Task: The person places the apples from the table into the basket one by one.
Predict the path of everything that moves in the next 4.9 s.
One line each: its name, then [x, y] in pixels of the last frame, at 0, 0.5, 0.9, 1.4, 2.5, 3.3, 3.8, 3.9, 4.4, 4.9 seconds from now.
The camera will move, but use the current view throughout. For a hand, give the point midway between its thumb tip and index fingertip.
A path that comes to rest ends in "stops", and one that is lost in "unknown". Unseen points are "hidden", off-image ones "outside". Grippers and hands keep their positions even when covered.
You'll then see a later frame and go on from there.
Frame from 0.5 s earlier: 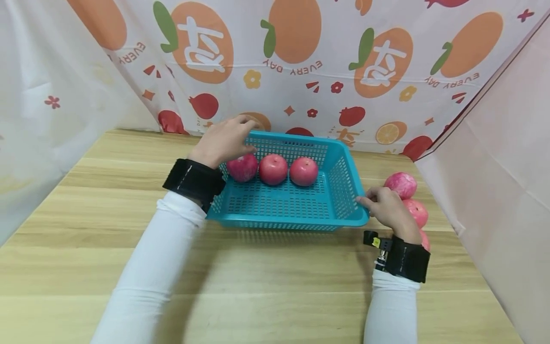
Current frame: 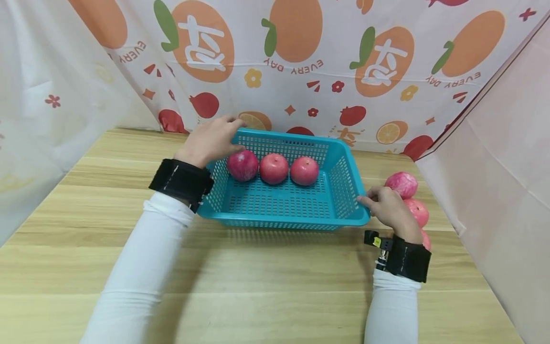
left hand: [229, 137] [215, 137] [206, 144] [200, 153] [200, 160] stops
right hand: [347, 201] [346, 201] [347, 201] [346, 201] [346, 202] [377, 191] [391, 208] [394, 211] [398, 223] [392, 229]

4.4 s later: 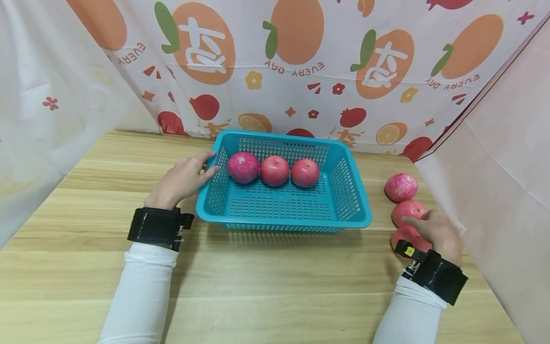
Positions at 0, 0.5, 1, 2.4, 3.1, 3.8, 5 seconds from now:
pinkish-red apple: [408, 240] [408, 240] [404, 241] [389, 227] [392, 209] [394, 200] [380, 173]
right hand: [399, 224] [393, 231] [388, 237] [372, 219] [381, 200] [382, 188] [367, 158]

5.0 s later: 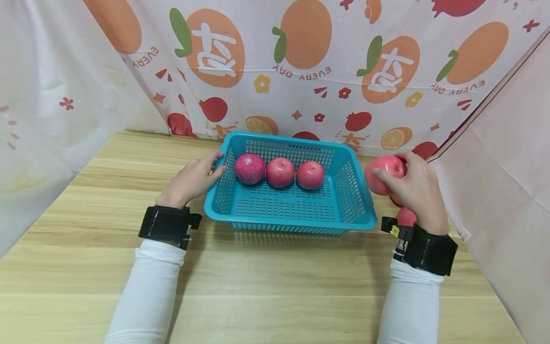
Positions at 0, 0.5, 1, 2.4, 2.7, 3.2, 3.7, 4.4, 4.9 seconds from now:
pinkish-red apple: [385, 176] [371, 169] [357, 167] [323, 173] [313, 173] [304, 172] [291, 174] [274, 177] [268, 181]
right hand: [372, 160] [358, 154] [343, 155] [305, 163] [295, 164] [283, 163] [270, 167] [250, 172] [243, 174]

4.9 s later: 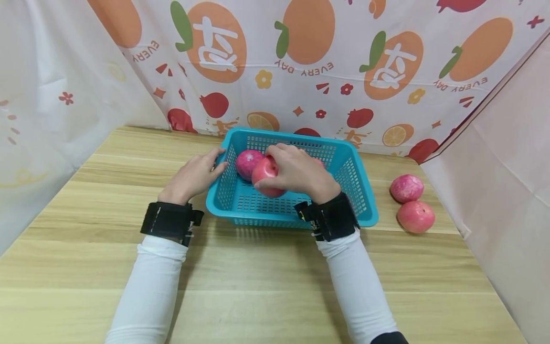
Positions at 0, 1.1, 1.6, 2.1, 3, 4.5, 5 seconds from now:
pinkish-red apple: [270, 178] [257, 181] [254, 184] [253, 185] [254, 186] [255, 196] [256, 197]
right hand: [245, 171] [231, 174] [228, 180] [226, 183] [226, 183] [229, 195] [229, 197]

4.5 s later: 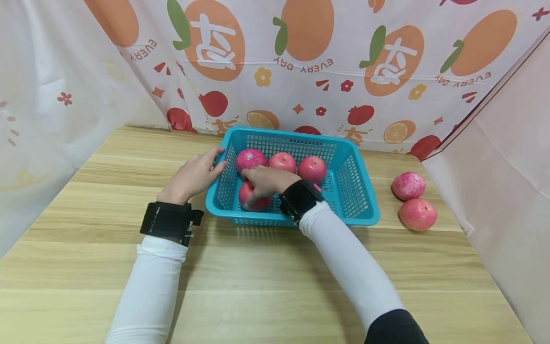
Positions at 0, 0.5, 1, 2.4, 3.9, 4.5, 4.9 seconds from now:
right hand: [228, 194] [229, 196] [229, 196] [257, 173] [296, 163] [305, 164] [313, 165]

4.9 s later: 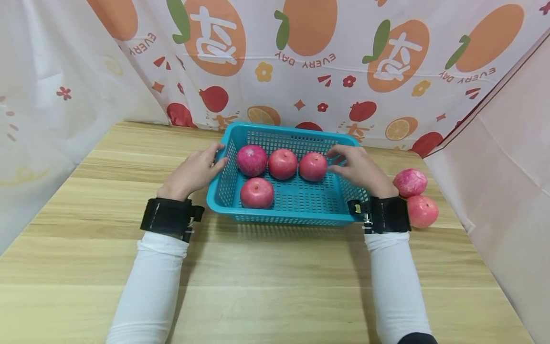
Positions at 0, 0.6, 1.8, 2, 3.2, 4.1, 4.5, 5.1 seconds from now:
right hand: [314, 162] [326, 162] [355, 161] [361, 164] [386, 176] [401, 184] [401, 188] [403, 193]

